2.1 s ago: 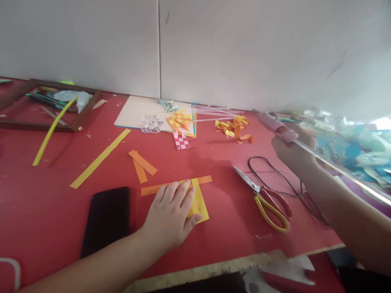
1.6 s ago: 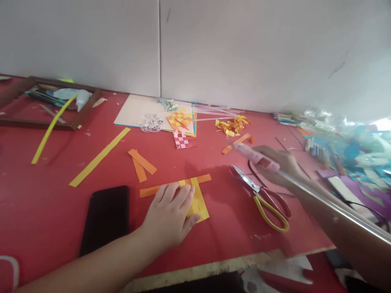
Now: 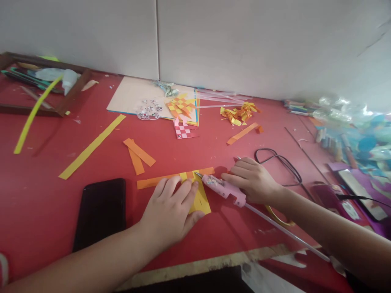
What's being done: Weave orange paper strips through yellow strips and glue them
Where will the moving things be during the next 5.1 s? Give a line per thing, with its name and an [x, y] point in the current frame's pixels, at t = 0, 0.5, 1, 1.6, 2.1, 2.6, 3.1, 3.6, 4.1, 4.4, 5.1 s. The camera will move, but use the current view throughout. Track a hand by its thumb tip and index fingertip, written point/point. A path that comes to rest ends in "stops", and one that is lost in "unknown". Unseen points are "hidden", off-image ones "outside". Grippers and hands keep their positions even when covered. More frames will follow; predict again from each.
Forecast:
pink hot glue gun: [224, 189] [224, 189] [226, 191] [225, 188] [226, 186] [227, 187] [228, 187] [223, 179] [220, 182] [215, 183] [215, 183]
left hand: [203, 210]/[198, 183] [204, 211]/[197, 182] [205, 211]/[197, 183] [205, 212]/[198, 183] [204, 211]/[198, 183] [205, 211]/[197, 183] [205, 213]/[197, 184] [204, 215]/[195, 188] [193, 206]/[185, 187] [194, 207]/[185, 184] [198, 210]/[184, 186]
right hand: [232, 182]/[224, 180] [229, 185]/[224, 182] [228, 189]/[225, 182] [228, 184]/[225, 182] [228, 186]/[225, 181] [228, 185]/[225, 181] [229, 184]/[226, 181] [224, 181]/[219, 176] [221, 183]/[215, 177] [217, 184]/[212, 178] [216, 184]/[212, 179]

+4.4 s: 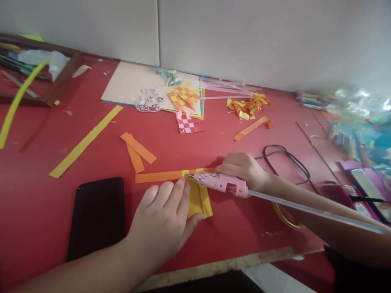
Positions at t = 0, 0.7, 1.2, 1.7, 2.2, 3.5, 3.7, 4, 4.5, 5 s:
pink hot glue gun: [222, 183] [221, 183] [221, 184] [220, 184] [221, 184] [257, 139] stops
left hand: [199, 211]/[188, 184] [204, 214]/[188, 185] [205, 215]/[188, 186] [206, 215]/[188, 186] [205, 214]/[188, 186] [205, 216]/[191, 182] [207, 217]/[190, 182] [207, 216]/[191, 182] [205, 210]/[192, 177] [188, 192]/[191, 178]
right hand: [223, 183]/[218, 177] [222, 184]/[218, 178] [221, 184]/[217, 177] [222, 183]/[218, 178] [223, 183]/[218, 178] [213, 185]/[198, 181] [213, 181]/[198, 175] [209, 183]/[194, 180] [210, 180]/[197, 178] [201, 193]/[197, 177]

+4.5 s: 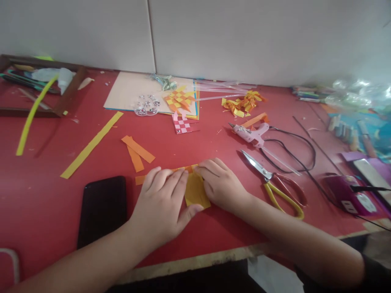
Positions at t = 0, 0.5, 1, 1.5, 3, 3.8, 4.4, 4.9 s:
left hand: [200, 202]/[188, 173] [185, 187]/[188, 174] [184, 186]/[188, 175] [183, 186]/[186, 186] [187, 188]/[192, 168] [183, 185]/[189, 176] [183, 185]/[186, 173] [180, 187]/[187, 175]
right hand: [206, 176]/[194, 175] [197, 188]/[194, 173] [194, 192]/[192, 185] [195, 186]/[191, 172] [199, 178]/[192, 177] [198, 178]/[186, 172] [198, 179]/[189, 177] [198, 178]/[190, 177]

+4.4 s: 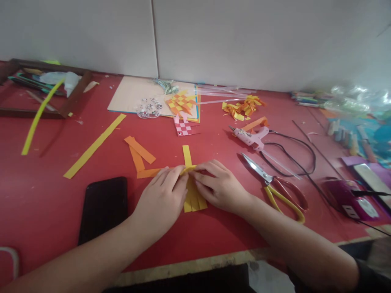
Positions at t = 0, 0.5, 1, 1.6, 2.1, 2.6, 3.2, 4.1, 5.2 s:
orange paper strip: [142, 151] [142, 151] [142, 150] [143, 150] [153, 137] [206, 190] [204, 168] [184, 179] [183, 176]
left hand: [184, 186]/[187, 175] [181, 189]/[188, 176] [155, 155]/[164, 154] [150, 155]/[147, 153] [162, 139]/[157, 138] [220, 180]/[213, 181] [162, 146]/[165, 148] [179, 179]/[175, 178] [184, 195]/[192, 191]
right hand: [199, 181]/[190, 179] [199, 180]/[191, 179] [199, 180]/[191, 178] [200, 178]/[191, 177] [213, 174]/[205, 172] [229, 202]/[203, 168] [223, 161]/[230, 150] [203, 173]/[199, 174] [204, 172]/[200, 171]

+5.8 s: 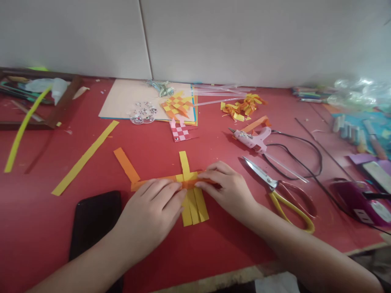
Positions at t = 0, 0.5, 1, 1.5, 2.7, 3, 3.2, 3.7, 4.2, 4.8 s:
left hand: [179, 203]/[185, 191] [185, 215]/[182, 204] [190, 217]/[183, 199] [192, 216]/[190, 200] [194, 216]/[191, 199] [196, 222]/[195, 197] [196, 220]/[195, 198] [194, 217]/[193, 197] [187, 209]/[189, 194] [197, 226]/[186, 192]
right hand: [199, 181]/[198, 178] [199, 182]/[195, 180] [199, 182]/[197, 178] [200, 181]/[197, 177] [203, 178]/[198, 177] [205, 178]/[201, 174] [216, 173]/[212, 163] [196, 184]/[193, 181] [195, 183]/[194, 173] [196, 183]/[194, 172]

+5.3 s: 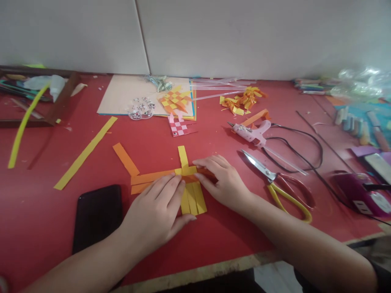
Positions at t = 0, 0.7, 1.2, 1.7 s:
left hand: [193, 213]/[183, 183] [192, 207]/[180, 179] [187, 205]/[182, 181] [186, 204]/[184, 195]

